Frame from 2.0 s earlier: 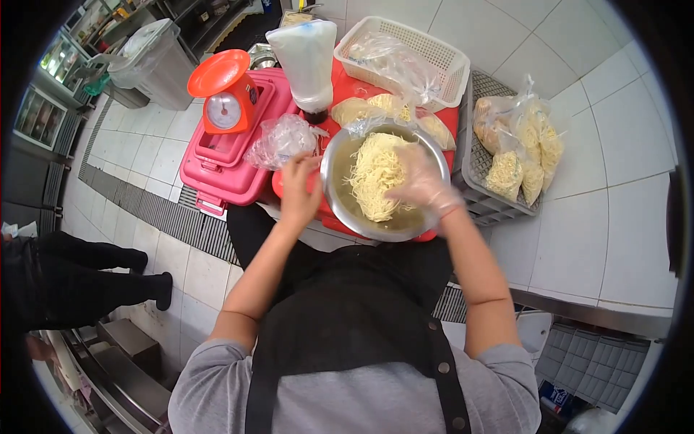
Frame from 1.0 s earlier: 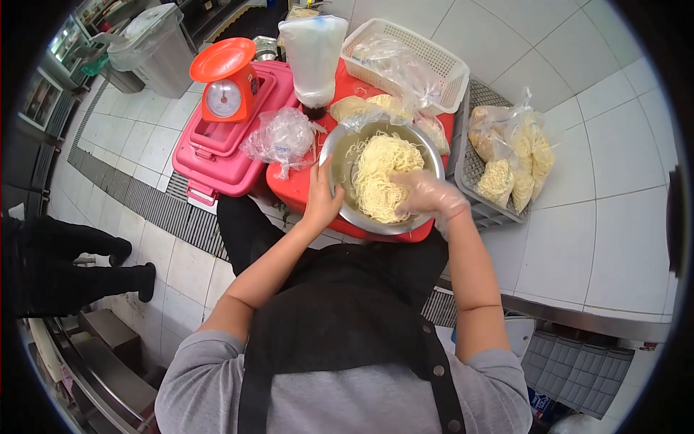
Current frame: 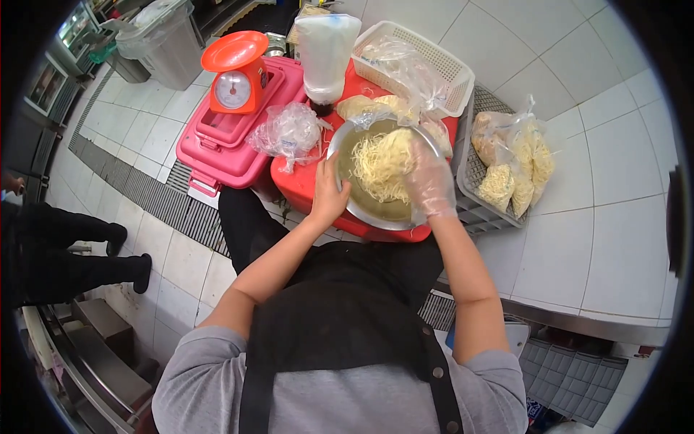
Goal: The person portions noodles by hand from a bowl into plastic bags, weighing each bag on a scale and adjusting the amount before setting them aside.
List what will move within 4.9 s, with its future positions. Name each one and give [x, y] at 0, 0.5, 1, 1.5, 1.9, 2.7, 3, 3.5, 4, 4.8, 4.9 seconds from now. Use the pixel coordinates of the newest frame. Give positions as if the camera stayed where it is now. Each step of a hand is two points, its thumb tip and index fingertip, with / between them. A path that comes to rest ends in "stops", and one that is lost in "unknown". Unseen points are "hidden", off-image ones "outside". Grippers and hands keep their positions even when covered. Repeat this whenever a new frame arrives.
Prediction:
yellow noodles: [383, 165] [377, 176] [390, 156] [374, 170] [385, 166] [384, 167] [399, 161] [401, 165] [379, 161] [374, 167] [390, 162]
right hand: [403, 165]/[408, 143] [376, 169]/[381, 147] [408, 147]/[422, 129] [378, 187]/[383, 151] [411, 150]/[415, 139] [409, 174]/[401, 154] [423, 141]/[430, 125] [453, 125]/[447, 118] [403, 162]/[394, 144] [384, 168]/[376, 141] [373, 180]/[368, 154]

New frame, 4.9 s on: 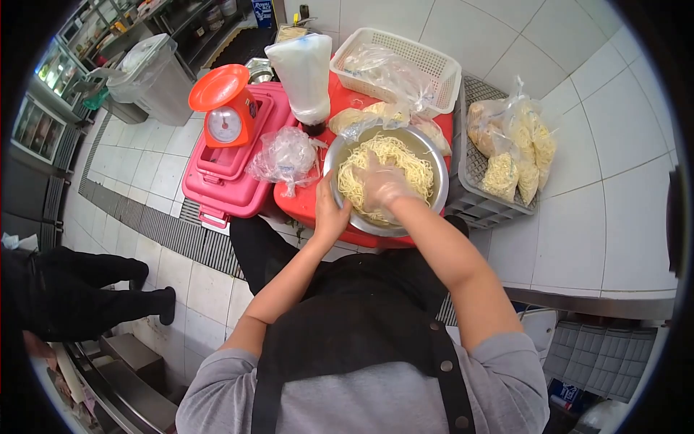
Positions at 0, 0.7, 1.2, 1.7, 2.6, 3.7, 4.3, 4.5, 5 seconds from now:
yellow noodles: [386, 171] [402, 146] [373, 176] [380, 176] [379, 178] [375, 176] [380, 173] [380, 179] [378, 179]
right hand: [372, 192]/[364, 167] [425, 129]/[430, 114] [394, 162]/[388, 152] [405, 140]/[407, 132] [402, 161]/[403, 149] [390, 179]/[382, 171] [426, 113]/[423, 103] [405, 146]/[401, 128] [396, 151]/[403, 133]

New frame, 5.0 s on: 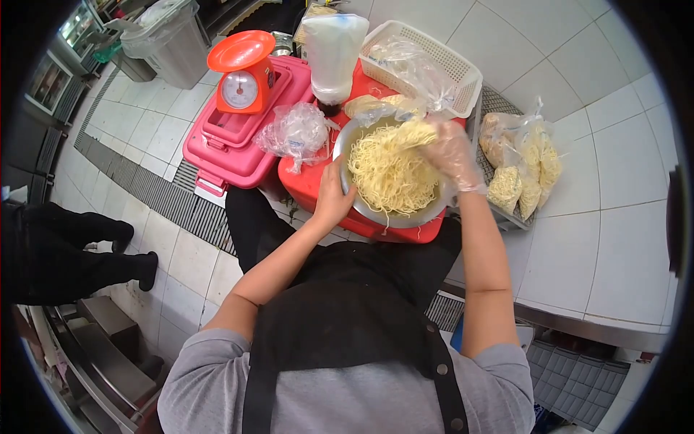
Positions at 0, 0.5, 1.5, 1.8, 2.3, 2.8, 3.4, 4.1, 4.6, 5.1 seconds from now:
yellow noodles: [393, 168] [400, 162] [407, 152] [389, 166] [390, 163] [382, 164] [406, 166] [420, 163] [391, 169] [396, 168]
small clear plastic bag: hidden hidden hidden hidden hidden hidden [339, 43] [364, 16] [321, 127] [280, 143]
left hand: [351, 185]/[339, 154] [351, 183]/[341, 152] [353, 183]/[338, 151] [352, 183]/[337, 150] [353, 185]/[338, 151] [333, 50]/[294, 16] outside outside [278, 121]/[283, 117] [342, 138]/[326, 131]
right hand: [415, 144]/[424, 128] [439, 136]/[429, 112] [435, 126]/[437, 114] [423, 155]/[418, 130] [402, 226]/[399, 216] [391, 187]/[399, 142] [443, 132]/[450, 118] [541, 69]/[540, 57] [411, 179]/[410, 146] [437, 174]/[439, 159]

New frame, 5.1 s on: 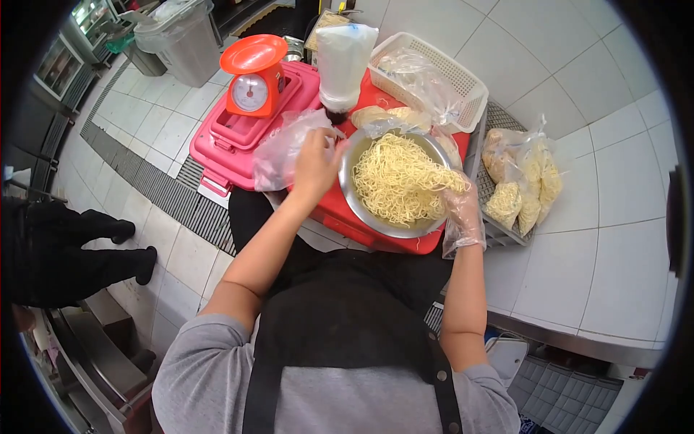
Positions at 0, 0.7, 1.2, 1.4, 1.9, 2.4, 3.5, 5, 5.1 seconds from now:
yellow noodles: [399, 179] [401, 178] [411, 188] stops
small clear plastic bag: [287, 149] [284, 167] [295, 145] [300, 157] [326, 152] [352, 159] [424, 163] [399, 160] [401, 158]
left hand: [348, 147]/[333, 139] [321, 156]/[310, 147] [337, 157]/[332, 144] [337, 175]/[338, 169] [341, 172]/[350, 147] [398, 170]/[399, 133] [397, 173]/[422, 141] [393, 169]/[410, 126] [394, 166]/[409, 123]
right hand: [438, 187]/[441, 172] [540, 87]/[540, 72] unknown

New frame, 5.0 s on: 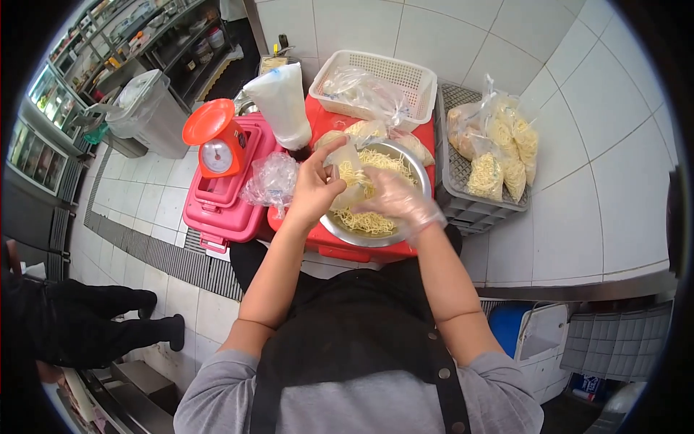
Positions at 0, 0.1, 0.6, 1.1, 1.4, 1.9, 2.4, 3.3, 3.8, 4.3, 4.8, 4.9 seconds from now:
yellow noodles: [374, 195] [374, 195] [374, 195] [374, 195] [374, 195] [374, 195] [374, 195] [374, 195] [363, 191] [360, 191] [359, 194] [354, 196]
small clear plastic bag: [346, 176] [346, 174] [353, 192] [348, 183] [354, 198] [370, 198] [344, 202] [195, 100] [203, 124] [197, 130] [199, 113] [209, 119]
left hand: [342, 186]/[346, 142] [341, 184]/[344, 140] [350, 194]/[355, 151] [340, 188]/[348, 157] [356, 213]/[359, 193] [369, 206]/[369, 202] [353, 210]/[334, 191] [172, 98]/[184, 80] [187, 133]/[193, 119] [198, 145]/[193, 126] [183, 107]/[174, 89] [189, 112]/[183, 90]
right hand: [358, 202]/[365, 173] [361, 191]/[368, 184] [349, 196]/[339, 194] [362, 201]/[361, 185] [370, 202]/[369, 199] [380, 200]/[381, 203] [381, 197]/[384, 171] [376, 209]/[375, 177] [390, 187]/[386, 184] [405, 152]/[400, 150] [445, 35]/[427, 23] [473, 1]/outside

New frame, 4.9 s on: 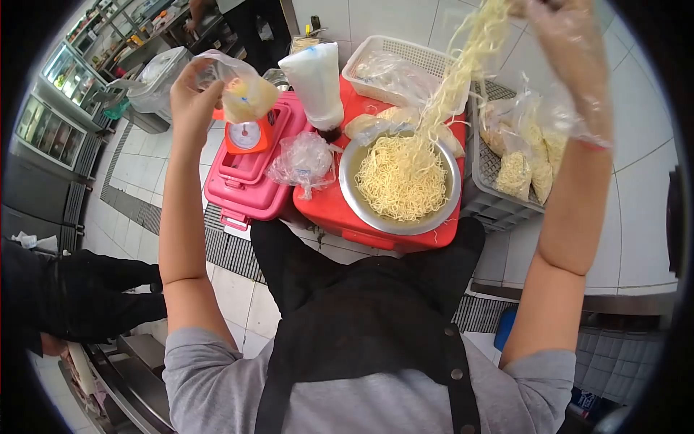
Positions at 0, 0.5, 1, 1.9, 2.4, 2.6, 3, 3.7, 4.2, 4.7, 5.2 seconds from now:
small clear plastic bag: [242, 91] [345, 138] [379, 160] [389, 167] [377, 167] [373, 171] [375, 170] [379, 166] [316, 127] [223, 72] [229, 97]
left hand: [221, 83]/[215, 61] [325, 143]/[336, 99] [371, 176]/[368, 137] [387, 174]/[388, 135] [373, 171]/[382, 136] [376, 174]/[383, 140] [377, 168]/[384, 136] [377, 166]/[385, 135] [278, 120]/[287, 79] [206, 62]/[211, 46] [224, 125]/[217, 116]
right hand: outside [496, 47]/[480, 30] [428, 175]/[426, 168] unknown

